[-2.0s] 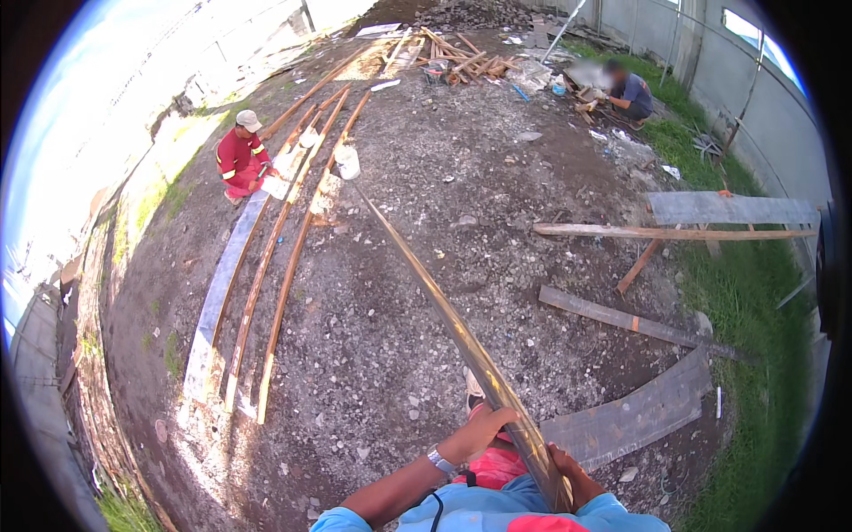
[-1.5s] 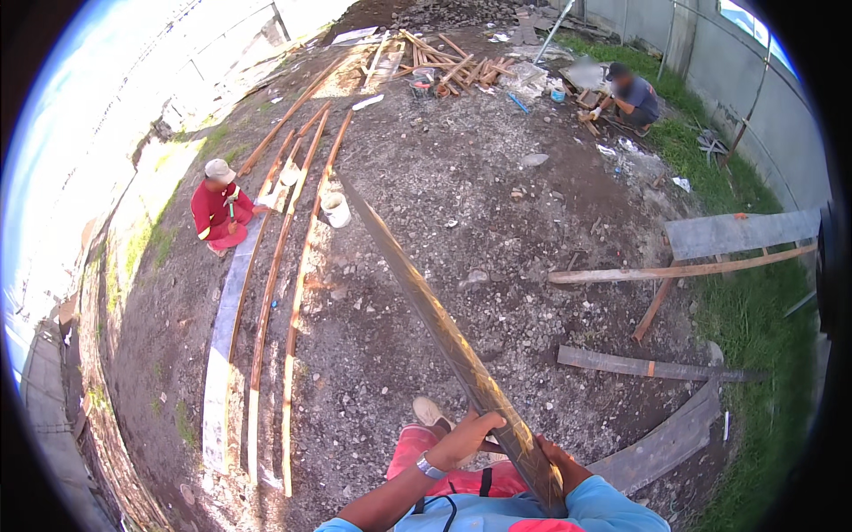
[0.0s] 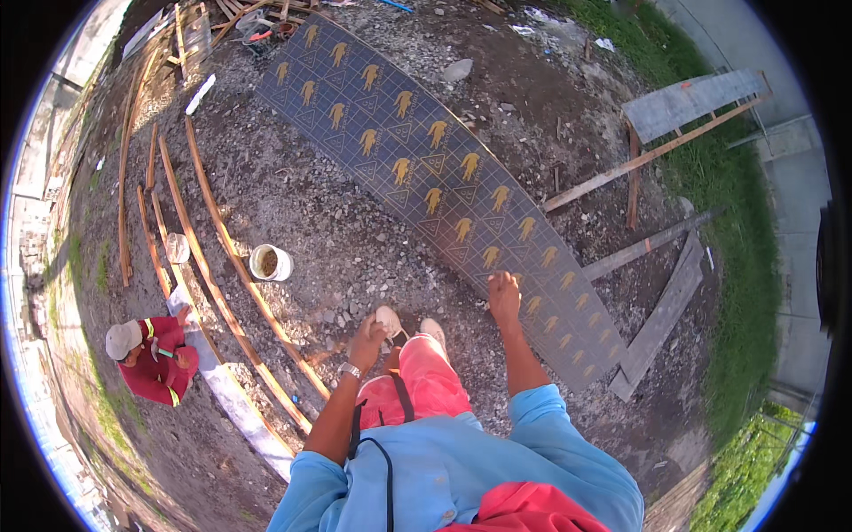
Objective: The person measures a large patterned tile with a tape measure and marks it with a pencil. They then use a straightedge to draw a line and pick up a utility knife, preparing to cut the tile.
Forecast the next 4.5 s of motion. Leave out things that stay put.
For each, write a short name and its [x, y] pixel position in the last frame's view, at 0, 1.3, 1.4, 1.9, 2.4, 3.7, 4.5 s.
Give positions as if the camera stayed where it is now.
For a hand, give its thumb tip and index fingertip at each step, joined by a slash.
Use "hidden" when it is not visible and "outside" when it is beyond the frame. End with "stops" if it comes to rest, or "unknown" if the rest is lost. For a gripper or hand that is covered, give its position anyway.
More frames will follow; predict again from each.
long dark panel with gold crocodile pattern: [450, 197] [468, 227] stops
left hand: [381, 332]/[372, 322] [430, 313]/[424, 315] [450, 308]/[448, 307] [540, 231]/[550, 228] [593, 87]/[601, 89] [570, 42]/[568, 46] [651, 74]/[652, 78]
right hand: [491, 282]/[497, 279] [558, 342]/[554, 347] [572, 329]/[565, 332] [546, 232]/[534, 227] [556, 133]/[548, 137] [581, 40]/[579, 46] [589, 53]/[589, 56]

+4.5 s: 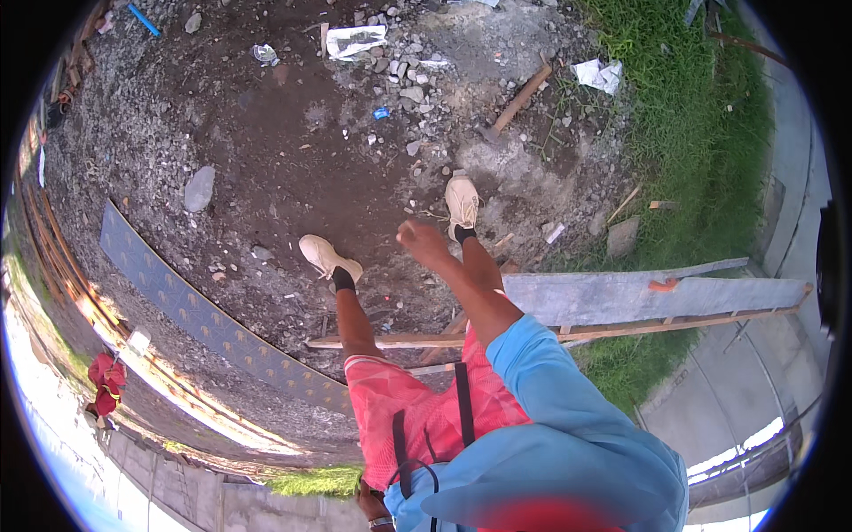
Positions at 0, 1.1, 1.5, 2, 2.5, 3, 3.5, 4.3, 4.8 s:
green tape measure: hidden [380, 430] [291, 441] [239, 445] [204, 438] [226, 458] [257, 478] [308, 500] [320, 473]
left hand: [360, 474]/[360, 471] [382, 427]/[373, 423] [287, 445]/[287, 433] [237, 443]/[234, 431] [200, 437]/[200, 426] [227, 465]/[222, 456] [252, 482]/[253, 470] [316, 476]/[323, 472] [315, 468]/[325, 463]
right hand: [400, 240]/[403, 236] [367, 281]/[365, 275] [269, 420]/[267, 409] [227, 449]/[231, 441] [197, 440]/[200, 434] [221, 454]/[230, 454] [252, 478]/[252, 474] [143, 428]/[148, 429] [267, 451]/[271, 451]

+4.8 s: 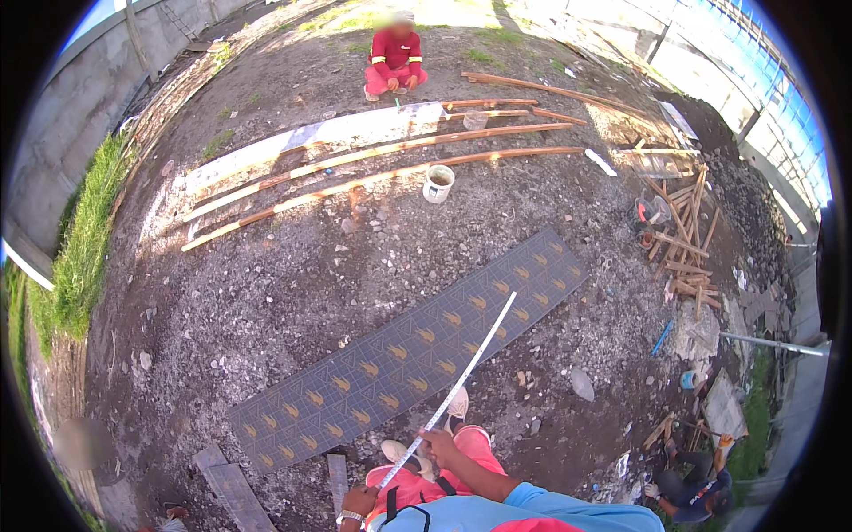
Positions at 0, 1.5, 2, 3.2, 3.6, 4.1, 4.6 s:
green tape measure: [369, 497] [385, 401] [356, 404] [365, 416] stops
left hand: [377, 489]/[371, 496] [390, 399]/[385, 405] [368, 399]/[364, 405] [370, 416]/[365, 422] stops
right hand: [423, 429]/[421, 434] [479, 346]/[479, 351] [464, 341]/[473, 341] [404, 419]/[400, 419] [405, 411]/[404, 411] [404, 408]/[404, 409] [428, 392]/[428, 392]

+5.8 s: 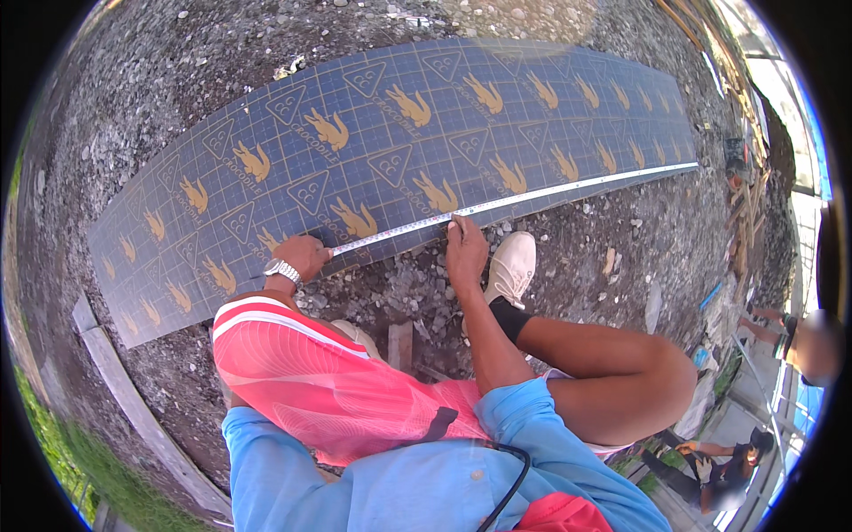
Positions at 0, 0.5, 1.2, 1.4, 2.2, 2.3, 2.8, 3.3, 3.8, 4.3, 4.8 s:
small pencil: [453, 219] [426, 238] [426, 236] [424, 235] [425, 234] [423, 232] [419, 225] [444, 241] [428, 231] [423, 227] [451, 235]
right hand: [453, 226]/[455, 218] [429, 241]/[431, 240] [428, 240]/[430, 239] [427, 240]/[431, 240] [424, 239]/[429, 239] [424, 238]/[428, 239] [427, 232]/[428, 234] [447, 247]/[448, 249] [430, 236]/[434, 235] [429, 235]/[430, 234] [457, 264]/[459, 261]

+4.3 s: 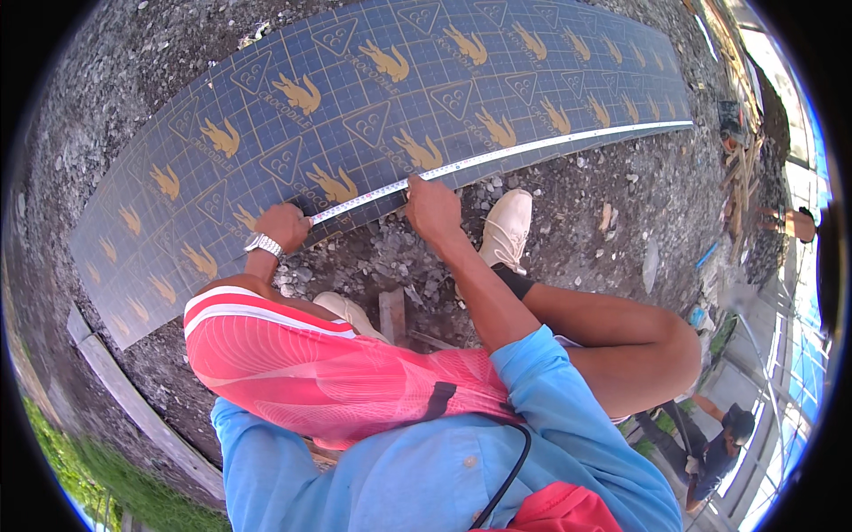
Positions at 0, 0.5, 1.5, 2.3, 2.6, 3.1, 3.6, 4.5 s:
green tape measure: [304, 221] [305, 217] [265, 192] [280, 140] [288, 133] [304, 149] [316, 149] [297, 112]
small pencil: [407, 188] [438, 193] [495, 206] [484, 182] stops
left hand: [310, 221]/[297, 226] [310, 220]/[296, 221] [279, 180]/[274, 195] [296, 125]/[285, 143] [306, 121]/[299, 137] [315, 148]/[301, 156] [333, 139]/[324, 152] [307, 101]/[299, 112]
right hand: [414, 195]/[416, 194] [446, 224]/[448, 221] [493, 209]/[490, 210] [487, 181]/[484, 184] stops

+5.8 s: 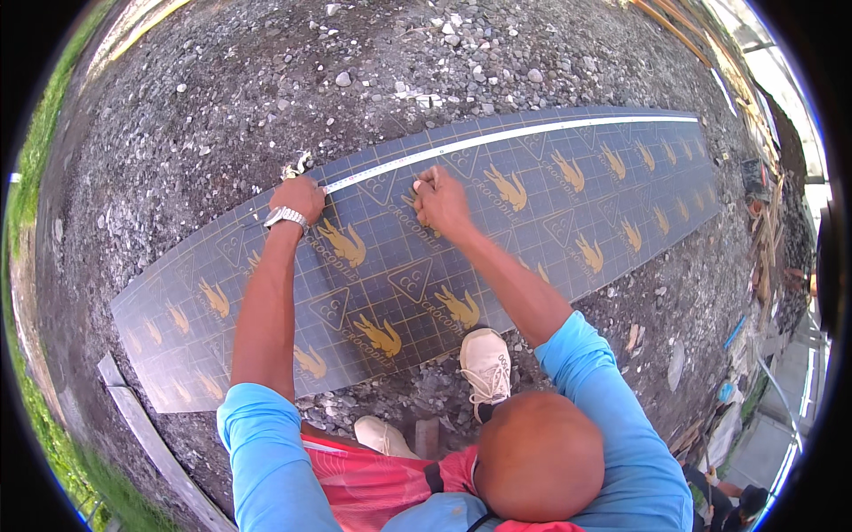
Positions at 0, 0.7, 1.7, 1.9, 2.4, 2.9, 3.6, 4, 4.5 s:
small pencil: [417, 186] [411, 180] [395, 177] [393, 176] [393, 175] [392, 175] [393, 168] hidden hidden
right hand: [419, 184]/[421, 186] [412, 180]/[417, 181] [395, 177]/[403, 180] [394, 176]/[402, 178] [394, 174]/[402, 177] [393, 175]/[401, 178] [398, 167]/[403, 168] [393, 172]/[401, 172] [402, 168]/[408, 167]

